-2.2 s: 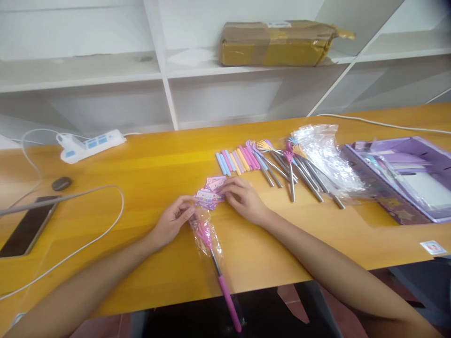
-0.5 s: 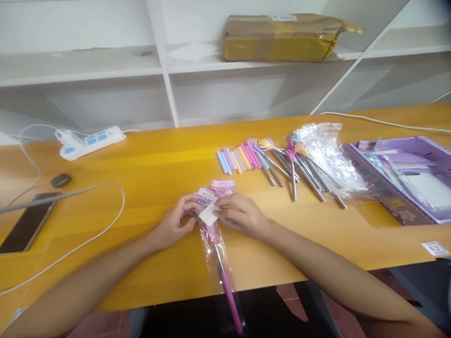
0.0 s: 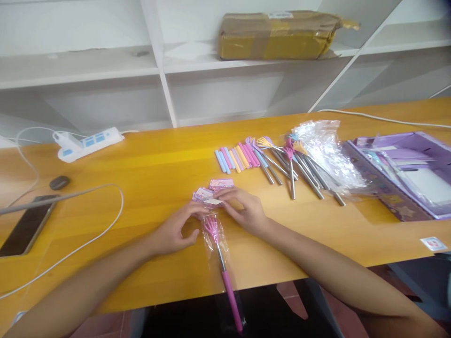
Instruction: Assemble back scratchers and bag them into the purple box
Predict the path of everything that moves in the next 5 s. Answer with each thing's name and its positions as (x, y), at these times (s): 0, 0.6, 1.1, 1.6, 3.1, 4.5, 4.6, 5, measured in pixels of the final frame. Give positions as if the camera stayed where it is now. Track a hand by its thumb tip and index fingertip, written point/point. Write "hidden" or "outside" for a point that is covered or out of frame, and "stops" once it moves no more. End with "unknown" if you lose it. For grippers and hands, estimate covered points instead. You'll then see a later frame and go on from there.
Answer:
left hand: (197, 232)/(208, 213) (197, 228)/(204, 198) (197, 225)/(203, 198) (191, 218)/(201, 195) stops

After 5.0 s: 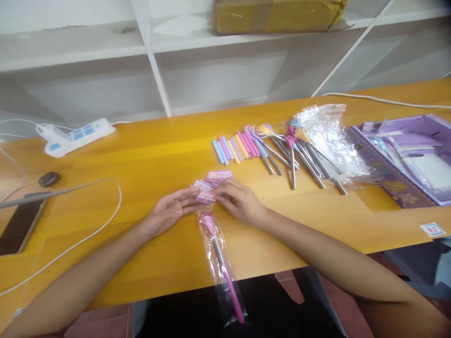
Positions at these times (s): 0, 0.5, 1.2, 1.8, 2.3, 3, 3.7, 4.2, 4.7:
small pink label card: (206, 197) (206, 202) (205, 203) (203, 205) stops
left hand: (186, 210)/(200, 189) (187, 210)/(202, 191) (185, 210)/(200, 188) (188, 211)/(203, 194) (188, 212)/(204, 195) (187, 212)/(204, 193) (192, 208)/(204, 197) (198, 209)/(203, 203) (198, 208)/(202, 203)
right hand: (218, 197)/(211, 196) (218, 199)/(208, 198) (218, 201)/(208, 198) (216, 206)/(207, 201) (217, 204)/(206, 199) (221, 202)/(207, 196) (221, 208)/(206, 211) (217, 219)/(205, 222) (220, 213)/(210, 220)

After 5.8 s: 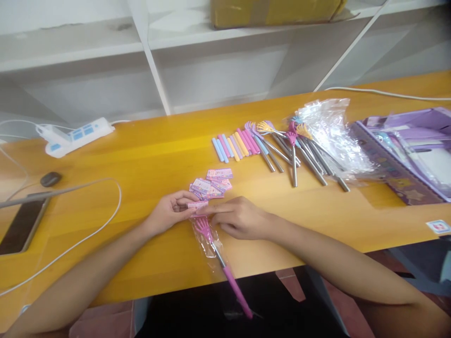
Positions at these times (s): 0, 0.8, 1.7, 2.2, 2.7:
pink back scratcher in clear bag: (223, 265) (225, 265) (362, 187) (427, 150) (417, 150)
left hand: (198, 210)/(198, 202) (196, 211)/(197, 200) (185, 200)/(196, 203) (187, 202)/(197, 205) (189, 204)/(197, 207)

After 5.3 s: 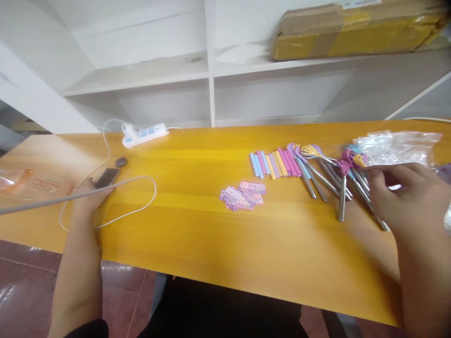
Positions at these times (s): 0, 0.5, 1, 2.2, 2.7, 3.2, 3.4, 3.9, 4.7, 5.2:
black smartphone: hidden (104, 179) (104, 178) hidden hidden hidden (115, 186) (126, 208) (138, 215) (143, 216)
right hand: (372, 173)/(364, 170) (353, 176)/(346, 174) (354, 177)/(349, 177) (353, 180)/(348, 176) (353, 180)/(347, 176) (353, 180)/(348, 177) (352, 180)/(348, 177) stops

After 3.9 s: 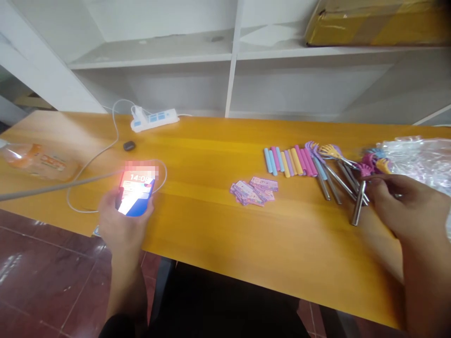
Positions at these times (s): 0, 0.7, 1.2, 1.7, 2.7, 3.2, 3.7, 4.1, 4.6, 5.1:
black smartphone: (137, 192) (149, 199) (154, 200) (156, 199) (245, 194) (248, 195) (244, 194) stops
left hand: (150, 197)/(118, 189) (162, 207)/(132, 201) (165, 209)/(138, 201) (169, 209)/(144, 200) (239, 202)/(237, 180) (235, 201)/(240, 180) (234, 203)/(235, 180) (233, 201)/(235, 182) (234, 200)/(235, 182) (231, 197)/(234, 179)
right hand: (374, 184)/(366, 180) (373, 185)/(365, 180) (372, 185)/(365, 179) (381, 183)/(374, 175) (254, 197)/(250, 178) (257, 195)/(249, 180) (239, 212)/(244, 185) (238, 208)/(243, 186) (235, 214)/(244, 185) (231, 219)/(248, 180)

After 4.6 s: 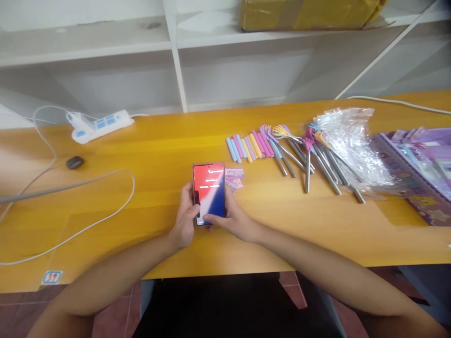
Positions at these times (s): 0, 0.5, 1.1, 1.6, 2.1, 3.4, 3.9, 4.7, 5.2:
left hand: (199, 202)/(200, 182) (196, 200)/(198, 179) (197, 200)/(197, 181) (196, 198)/(197, 182) (195, 196)/(198, 180) (195, 196)/(197, 181) (194, 196)/(197, 182) (187, 188)/(196, 190) (189, 185)/(196, 181)
right hand: (204, 216)/(211, 182) (202, 222)/(212, 177) (211, 217)/(212, 183) (214, 214)/(212, 182) (221, 204)/(211, 186) (218, 206)/(208, 184) stops

